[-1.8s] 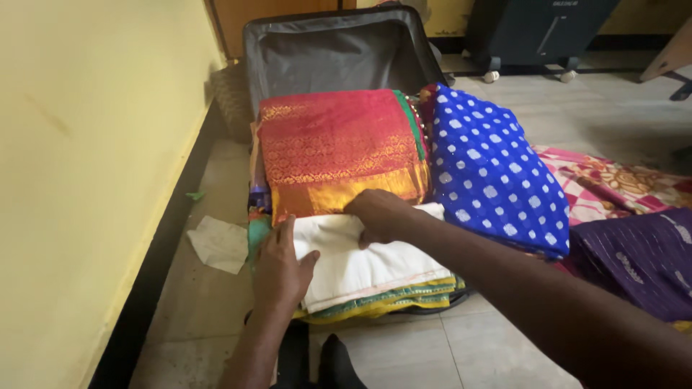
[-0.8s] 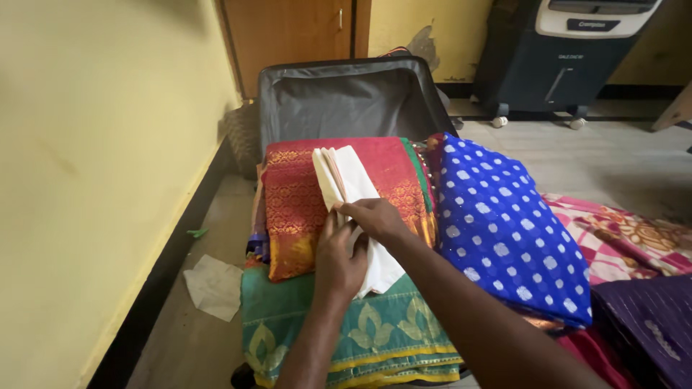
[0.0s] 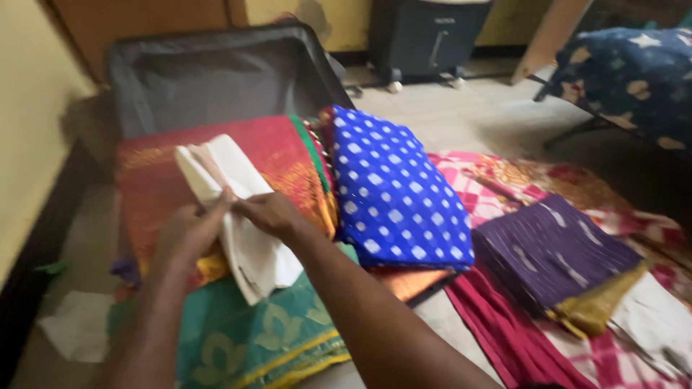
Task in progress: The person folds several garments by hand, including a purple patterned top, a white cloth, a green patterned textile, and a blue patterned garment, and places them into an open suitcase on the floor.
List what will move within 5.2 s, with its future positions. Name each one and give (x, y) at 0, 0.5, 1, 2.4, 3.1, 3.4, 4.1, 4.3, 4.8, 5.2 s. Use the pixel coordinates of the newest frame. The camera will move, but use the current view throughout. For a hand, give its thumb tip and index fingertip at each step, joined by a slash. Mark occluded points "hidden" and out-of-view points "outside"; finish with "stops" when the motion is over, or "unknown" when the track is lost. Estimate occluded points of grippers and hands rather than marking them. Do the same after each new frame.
white cloth with thin red border: (240, 216) (227, 217) (258, 189) (251, 208) (265, 211) (257, 214) (268, 197) (264, 182) (327, 212) (293, 218)
left hand: (232, 194)/(216, 212) (216, 212)/(210, 223) (186, 183)/(185, 193) (281, 172)/(275, 178) (302, 169)/(287, 184) (307, 167)/(304, 186) (234, 167)/(228, 172) (141, 141)/(144, 135) (188, 215)/(167, 218) (340, 133)/(345, 151)
right hand: (238, 206)/(243, 219) (238, 212)/(248, 212) (322, 148)/(320, 160) (308, 210)/(282, 182) (313, 185)/(311, 173) (306, 199)/(308, 184) (337, 181)/(323, 167) (387, 130)/(375, 117) (453, 158)/(440, 148) (370, 148)/(356, 139)

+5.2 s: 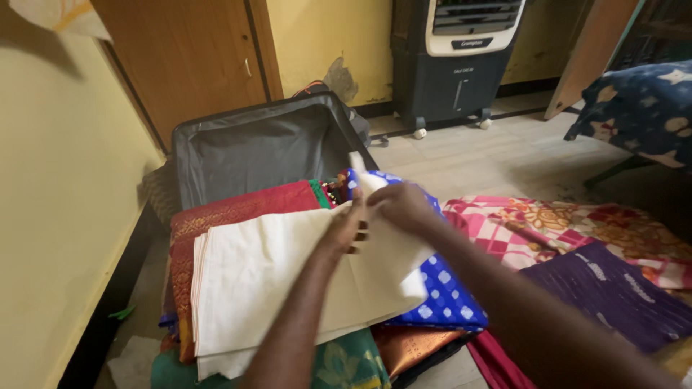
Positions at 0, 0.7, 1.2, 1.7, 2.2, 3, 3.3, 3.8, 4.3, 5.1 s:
white cloth with thin red border: (314, 276) (343, 234) (371, 169) (329, 281) (336, 273) (334, 263) (329, 265) (299, 276) (313, 278) (332, 277)
left hand: (356, 196)/(363, 210) (359, 154)/(357, 146) (203, 175)/(208, 164) (224, 268)/(225, 266) (215, 246)/(207, 252) (200, 257)/(193, 259) (211, 249)/(192, 258) (243, 246)/(224, 240) (265, 248)/(247, 227) (233, 240)/(225, 217)
right hand: (385, 209)/(372, 201) (335, 289)/(324, 293) (418, 148)/(388, 161) (427, 196)/(401, 207) (422, 226)/(422, 227) (432, 211)/(434, 221) (416, 195)/(442, 186) (293, 275)/(305, 237) (359, 254)/(372, 223) (419, 223)/(411, 193)

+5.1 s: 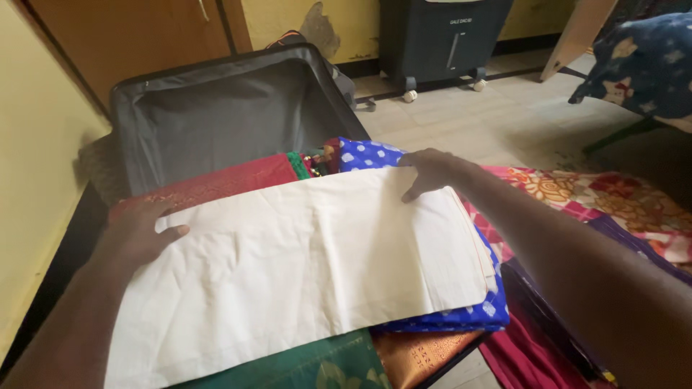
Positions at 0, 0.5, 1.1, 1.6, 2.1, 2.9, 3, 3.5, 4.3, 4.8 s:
white cloth with thin red border: (308, 265) (307, 258) (242, 89) (284, 236) (267, 245) (238, 225) (220, 238) (190, 264) (215, 253) (269, 234)
left hand: (183, 227)/(170, 199) (157, 239)/(156, 218) outside (152, 339)/(145, 303) (315, 214)/(287, 186) (190, 151)/(228, 170) (187, 174)/(203, 181) (121, 256)/(122, 246) (142, 256)/(129, 250) (269, 234)/(243, 212)
right hand: (409, 198)/(398, 162) (422, 187)/(418, 171) (446, 59)/(444, 42) (444, 204)/(439, 187) (450, 219)/(434, 205) (201, 216)/(203, 200) (157, 251)/(166, 224) (204, 285)/(212, 245) (278, 239)/(300, 215) (326, 204)/(336, 201)

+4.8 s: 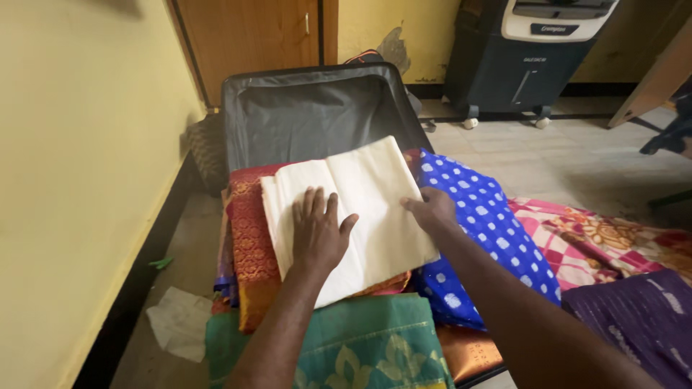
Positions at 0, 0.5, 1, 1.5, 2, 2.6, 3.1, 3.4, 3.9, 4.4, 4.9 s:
white cloth with thin red border: (351, 218) (322, 220) (308, 229) (315, 245) (459, 289) outside outside outside outside outside outside
left hand: (354, 217)/(334, 196) (329, 215)/(323, 193) (292, 204)/(280, 205) (293, 224)/(283, 231) (371, 254)/(373, 235) outside outside outside outside outside (413, 303)/(411, 282)
right hand: (403, 201)/(409, 200) (319, 209)/(324, 185) (304, 219)/(304, 194) (324, 212)/(346, 194) (411, 265)/(397, 250) outside outside outside outside outside (419, 298)/(414, 277)

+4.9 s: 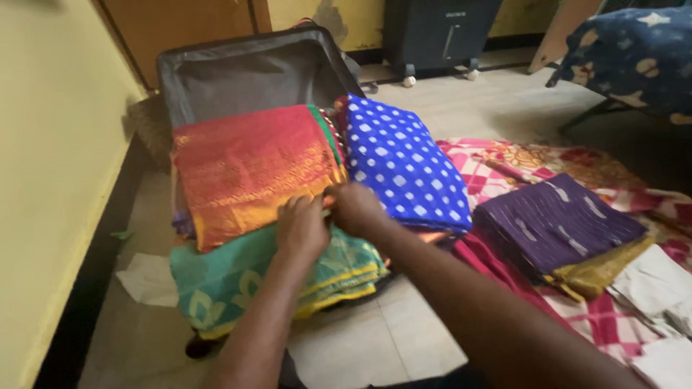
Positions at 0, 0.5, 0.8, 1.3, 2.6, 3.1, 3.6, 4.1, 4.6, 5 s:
green patterned sari with yellow border: (270, 281) (285, 283) (287, 281) (239, 184) (287, 177) (288, 167) (285, 169) (322, 159) (329, 177) (325, 179)
left hand: (326, 218)/(324, 202) (291, 262)/(276, 220) (286, 259)/(274, 218) (219, 161)/(152, 131) (244, 174)/(234, 179) (311, 182)/(298, 163) (276, 188)/(274, 190) (295, 188)/(277, 191) (358, 186)/(329, 175) (285, 182)/(270, 173)
right hand: (333, 215)/(329, 200) (306, 245)/(295, 225) (306, 251)/(295, 234) (290, 163)/(280, 161) (292, 153)/(296, 154) (260, 160)/(265, 154) (264, 175)/(277, 145) (366, 126)/(362, 134) (385, 150)/(387, 125) (369, 170)/(409, 132)

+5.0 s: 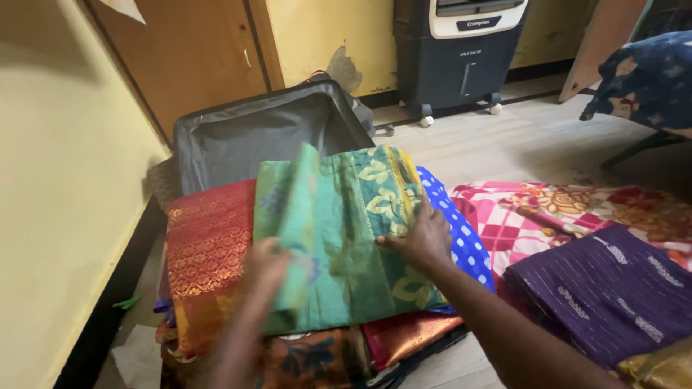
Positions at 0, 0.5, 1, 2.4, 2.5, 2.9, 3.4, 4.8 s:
green patterned sari with yellow border: (341, 238) (315, 242) (336, 232) (338, 243) (335, 245) (338, 242) (336, 243) (326, 249)
left hand: (290, 250)/(276, 239) (189, 280)/(190, 275) (216, 247)/(194, 232) (275, 199)/(253, 188) (277, 198)/(254, 188) (260, 205)/(249, 189) (254, 243)/(227, 227) (262, 226)/(241, 211)
right hand: (378, 241)/(423, 197) (399, 206)/(408, 205) (435, 208)/(456, 190) (314, 203)/(329, 182) (332, 194)/(349, 175) (377, 190)/(395, 171) (383, 193)/(400, 174) (411, 197)/(435, 183)

